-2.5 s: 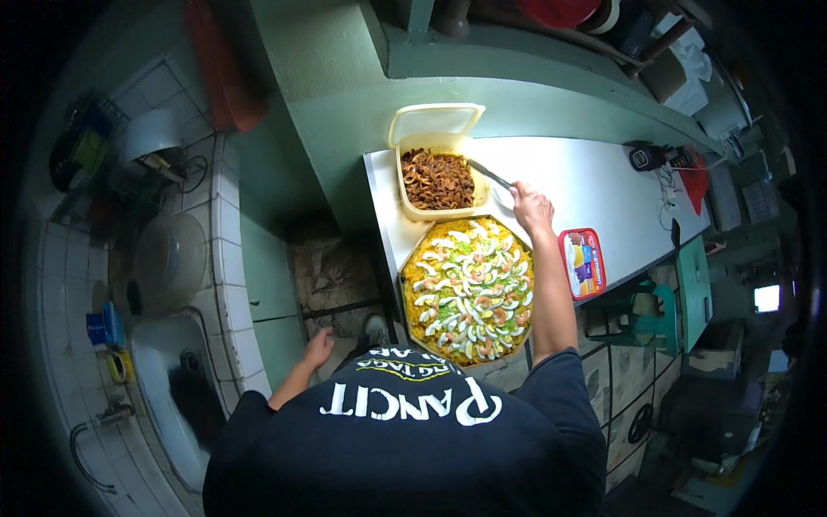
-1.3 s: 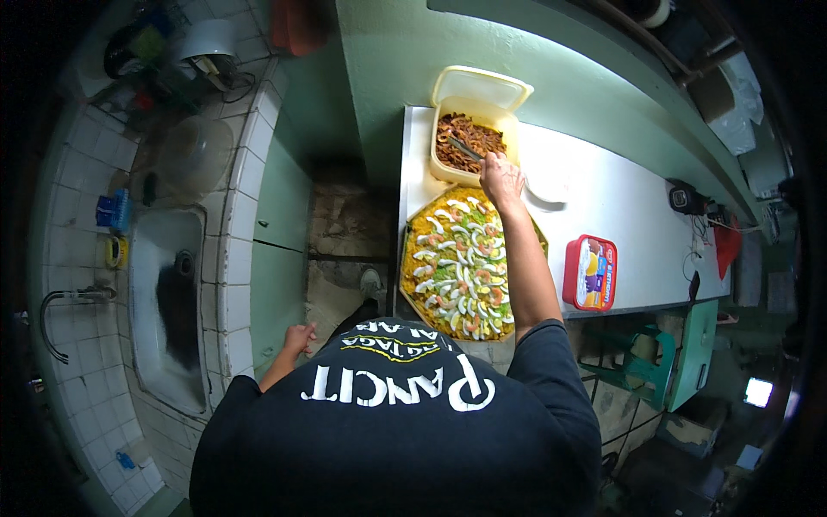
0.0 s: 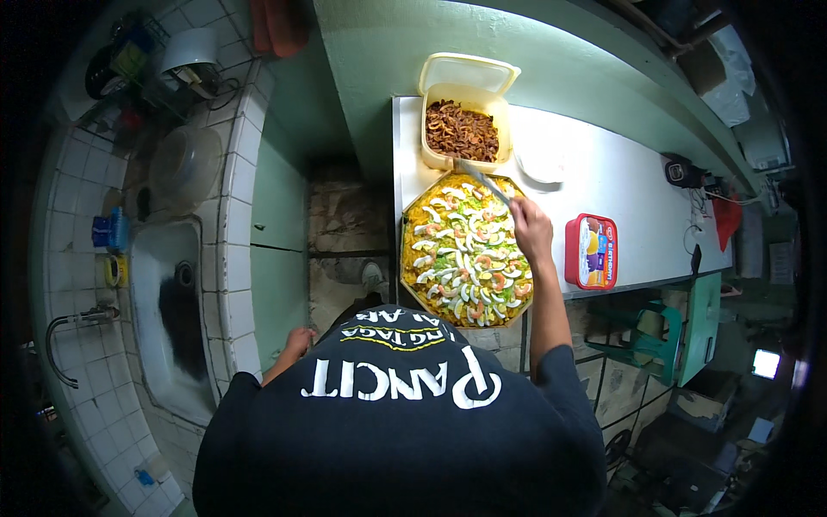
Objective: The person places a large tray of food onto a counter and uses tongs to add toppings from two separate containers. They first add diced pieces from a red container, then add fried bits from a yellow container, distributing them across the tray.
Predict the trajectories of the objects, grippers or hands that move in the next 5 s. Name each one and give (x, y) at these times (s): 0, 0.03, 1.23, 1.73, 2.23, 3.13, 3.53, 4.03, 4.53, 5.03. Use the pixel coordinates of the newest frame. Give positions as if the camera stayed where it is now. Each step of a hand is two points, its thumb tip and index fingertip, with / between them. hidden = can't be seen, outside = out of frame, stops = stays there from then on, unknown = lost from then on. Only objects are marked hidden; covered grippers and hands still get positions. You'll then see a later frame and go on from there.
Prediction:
metal tongs: (487, 185) (489, 197) (505, 146) (499, 151) (477, 229) (463, 144) (491, 159) (551, 237) (542, 221) (545, 164)
left hand: (313, 327)/(316, 329) (312, 329)/(315, 331) (317, 310)/(320, 312) (327, 309)/(331, 312) (319, 321)/(324, 323) (315, 311)/(321, 313) (318, 311)/(323, 314) (324, 311)/(327, 313) (330, 302)/(333, 305) (320, 307)/(325, 309)
right hand: (509, 195)/(510, 194) (513, 211)/(513, 211) (528, 162)/(528, 164) (515, 174)/(515, 177) (507, 238)/(506, 237) (482, 151)/(487, 155) (520, 176)/(520, 174) (570, 254)/(570, 251) (561, 240)/(561, 239) (568, 192)/(565, 192)

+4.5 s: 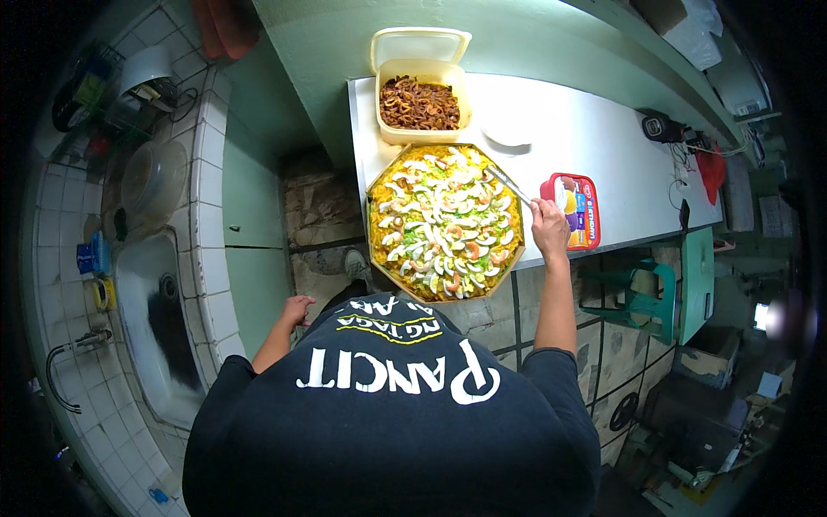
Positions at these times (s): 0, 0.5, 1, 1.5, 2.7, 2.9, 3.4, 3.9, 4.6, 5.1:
metal tongs: (512, 187) (506, 127) (446, 119) (494, 143) (474, 199) (486, 237) (486, 235) (491, 233) (498, 191) (458, 119)
right hand: (534, 204)/(534, 203) (534, 153)/(531, 153) (466, 123)/(473, 125) (525, 162)/(524, 162) (507, 216)/(508, 216) (508, 252)/(512, 253) (507, 252)/(510, 252) (516, 249)/(516, 250) (527, 216)/(526, 212) (477, 128)/(482, 129)

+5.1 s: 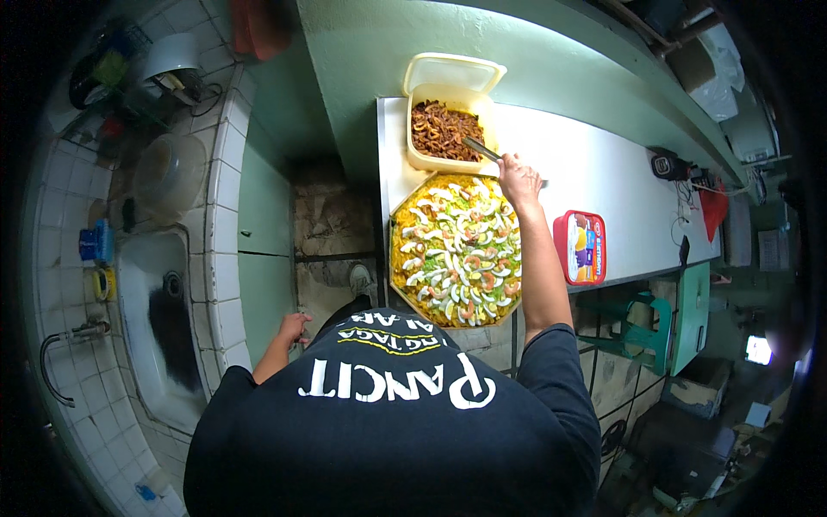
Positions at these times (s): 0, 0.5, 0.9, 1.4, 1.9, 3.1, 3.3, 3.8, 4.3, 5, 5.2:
metal tongs: (485, 151) (506, 151) (536, 204) (537, 248) (510, 168) (559, 241) (545, 293) (557, 261) (489, 136) (486, 133) (499, 136)
right hand: (502, 162)/(506, 163) (528, 167)/(527, 166) (560, 232)/(557, 229) (557, 265)/(557, 265) (532, 188)/(531, 187) (579, 269)/(577, 268) (561, 314)/(559, 312) (570, 286)/(570, 282) (504, 140)/(506, 139) (500, 137)/(502, 138) (514, 144)/(517, 146)

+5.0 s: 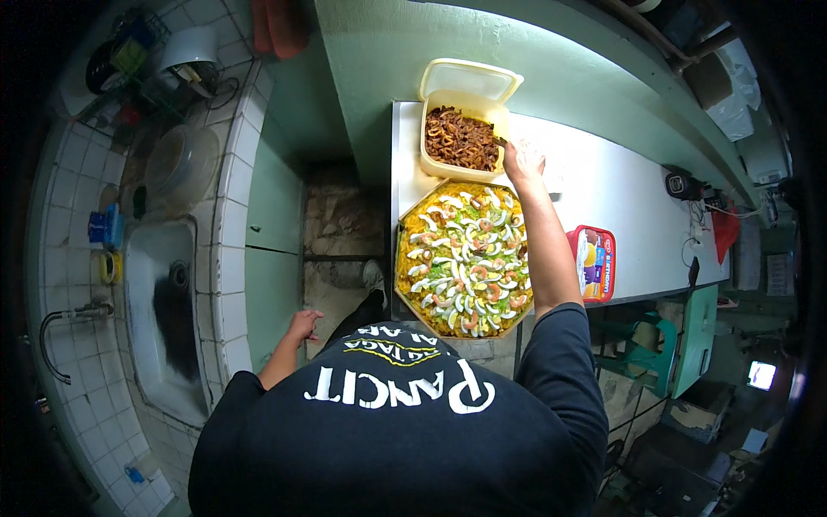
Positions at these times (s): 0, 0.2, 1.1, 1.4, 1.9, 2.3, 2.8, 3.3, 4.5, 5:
metal tongs: (500, 142) (513, 146) (492, 132) (496, 226) (460, 312) (490, 165) (491, 148) (490, 124) (498, 342) (535, 272)
left hand: (317, 313)/(322, 316) (314, 324)/(320, 327) (307, 326)/(313, 327) (314, 326)/(319, 328) (332, 326)/(337, 329) (316, 335)/(322, 337) (310, 339)/(315, 341) (313, 317)/(319, 320) (336, 318)/(340, 322) (324, 328)/(328, 331)
right hand: (513, 147)/(515, 149) (527, 155)/(530, 157) (507, 143)/(510, 147) (527, 255)/(526, 245) (486, 333)/(487, 321) (512, 184)/(509, 177) (515, 143)/(516, 143) (501, 128)/(509, 131) (516, 364)/(522, 354) (556, 302)/(555, 293)

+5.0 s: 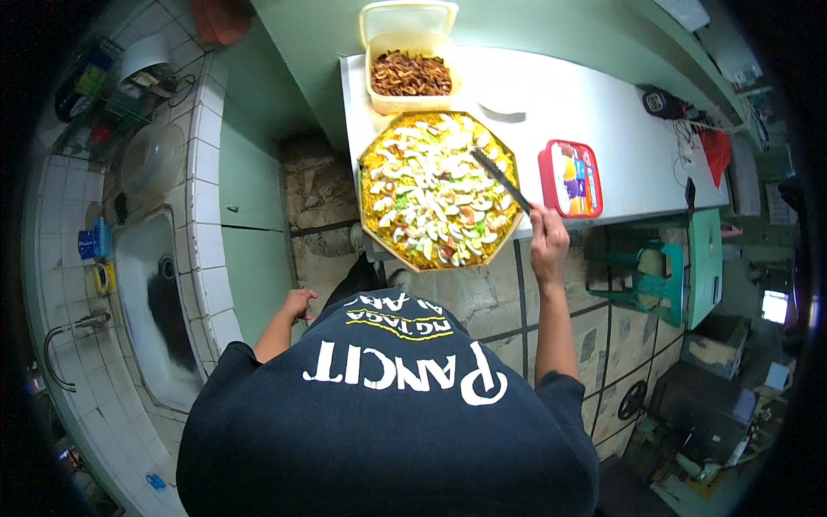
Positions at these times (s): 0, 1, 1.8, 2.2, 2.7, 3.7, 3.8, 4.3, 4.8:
metal tongs: (504, 182) (454, 82) (507, 254) (522, 225) (458, 84) (471, 158) (468, 156) (468, 85) (466, 72)
right hand: (534, 210)/(532, 202) (480, 94)/(482, 94) (532, 275)/(532, 269) (548, 250)/(549, 243) (478, 96)/(481, 96) (498, 173)/(500, 172) (492, 170)/(495, 170) (489, 96)/(493, 98) (483, 78)/(488, 82)

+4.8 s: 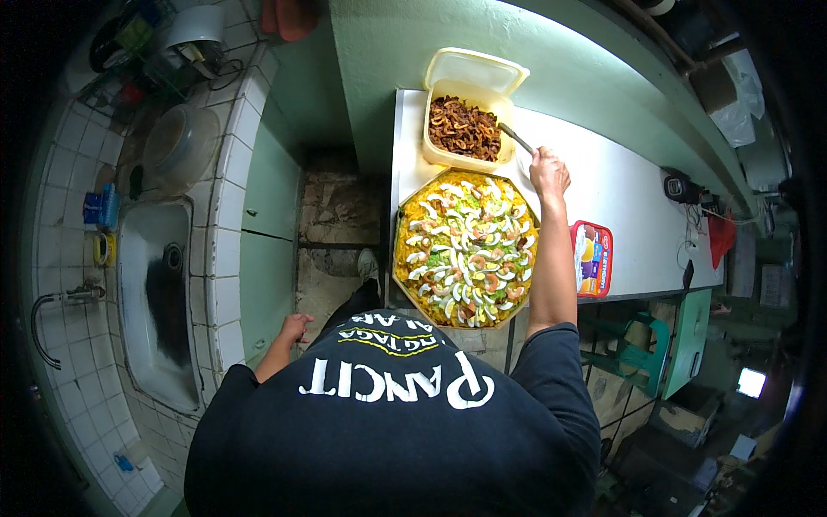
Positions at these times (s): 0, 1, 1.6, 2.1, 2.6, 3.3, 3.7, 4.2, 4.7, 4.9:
metal tongs: (518, 140) (508, 158) (474, 133) (484, 231) (497, 208) (457, 129) (493, 181) (476, 277) (479, 246) (485, 247)
right hand: (533, 151)/(535, 154) (527, 175)/(529, 175) (492, 140)/(495, 144) (512, 247)/(509, 246) (518, 235)/(519, 229) (481, 137)/(480, 134) (527, 209)/(522, 207) (499, 299)/(498, 296) (500, 264)/(500, 264) (507, 265)/(505, 264)

